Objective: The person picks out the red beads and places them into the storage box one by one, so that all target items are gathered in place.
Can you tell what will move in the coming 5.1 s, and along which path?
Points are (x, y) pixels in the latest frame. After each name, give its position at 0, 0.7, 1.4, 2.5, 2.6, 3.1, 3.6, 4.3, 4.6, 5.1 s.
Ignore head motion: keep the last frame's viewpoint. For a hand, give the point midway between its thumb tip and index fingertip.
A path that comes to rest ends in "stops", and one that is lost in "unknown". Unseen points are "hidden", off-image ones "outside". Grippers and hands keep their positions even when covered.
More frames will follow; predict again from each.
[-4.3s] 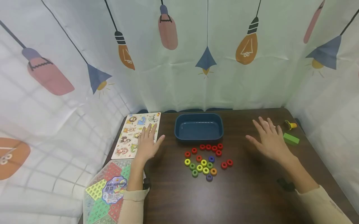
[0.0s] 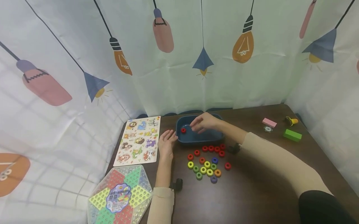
red ring bead: (228, 166) (228, 166) (228, 168) (212, 143) (208, 135) (194, 123) (188, 128) stops
right hand: (187, 128) (223, 157) (221, 167) (206, 142) (203, 135) (187, 121) (182, 127) (194, 125) (211, 132) (224, 145)

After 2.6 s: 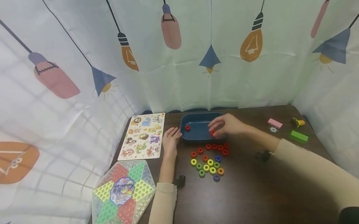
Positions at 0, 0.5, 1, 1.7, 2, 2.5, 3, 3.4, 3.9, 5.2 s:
red ring bead: (213, 133) (199, 121) (193, 126) stops
red ring bead: (226, 146) (226, 146) (226, 146) (226, 146) (226, 146) (226, 146) (226, 146) (227, 147) (225, 149) (198, 120)
right hand: (207, 133) (191, 119) (186, 125) (198, 123) (215, 131) (228, 144) (223, 147) (223, 149) (221, 151) (192, 120)

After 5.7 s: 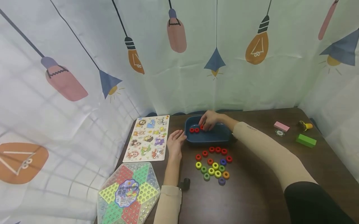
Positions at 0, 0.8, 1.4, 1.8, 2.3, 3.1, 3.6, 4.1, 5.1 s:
red ring bead: (229, 159) (229, 159) (229, 159) (229, 159) (230, 162) (228, 147) (214, 127) (207, 124) (208, 127)
right hand: (197, 128) (203, 127) (227, 154) (227, 161) (225, 163) (224, 148) (209, 127) (203, 124) (213, 129)

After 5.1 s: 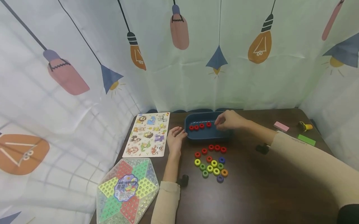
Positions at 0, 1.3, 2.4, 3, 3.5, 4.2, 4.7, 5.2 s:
red ring bead: (223, 149) (223, 152) (215, 131) (214, 126) stops
right hand: (213, 127) (217, 155) (209, 130) (210, 124) (209, 124) (206, 132) (211, 151) (210, 154)

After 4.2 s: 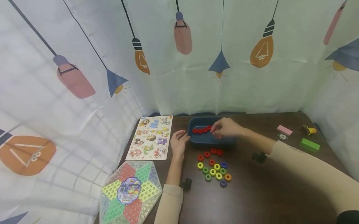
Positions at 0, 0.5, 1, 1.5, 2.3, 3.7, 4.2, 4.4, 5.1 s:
red ring bead: (220, 152) (220, 152) (220, 154) (219, 155) (210, 136) (194, 137) stops
right hand: (208, 135) (214, 154) (213, 157) (213, 158) (205, 136) (190, 135) (196, 144) (200, 155) (206, 166)

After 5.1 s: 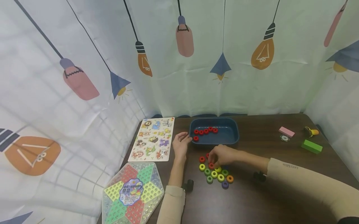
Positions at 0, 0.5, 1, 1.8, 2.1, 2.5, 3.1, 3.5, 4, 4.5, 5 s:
red ring bead: (211, 166) (211, 165) (207, 162) (200, 138) (201, 136) (201, 138) stops
red ring bead: (215, 152) (215, 152) (215, 152) (215, 152) (215, 152) (215, 152) (215, 152) (215, 152) (214, 154) (217, 160) (220, 167)
right hand: (208, 167) (207, 168) (203, 164) (197, 138) (197, 137) (196, 139) (198, 141) (205, 150) (208, 159) (211, 165) (215, 170)

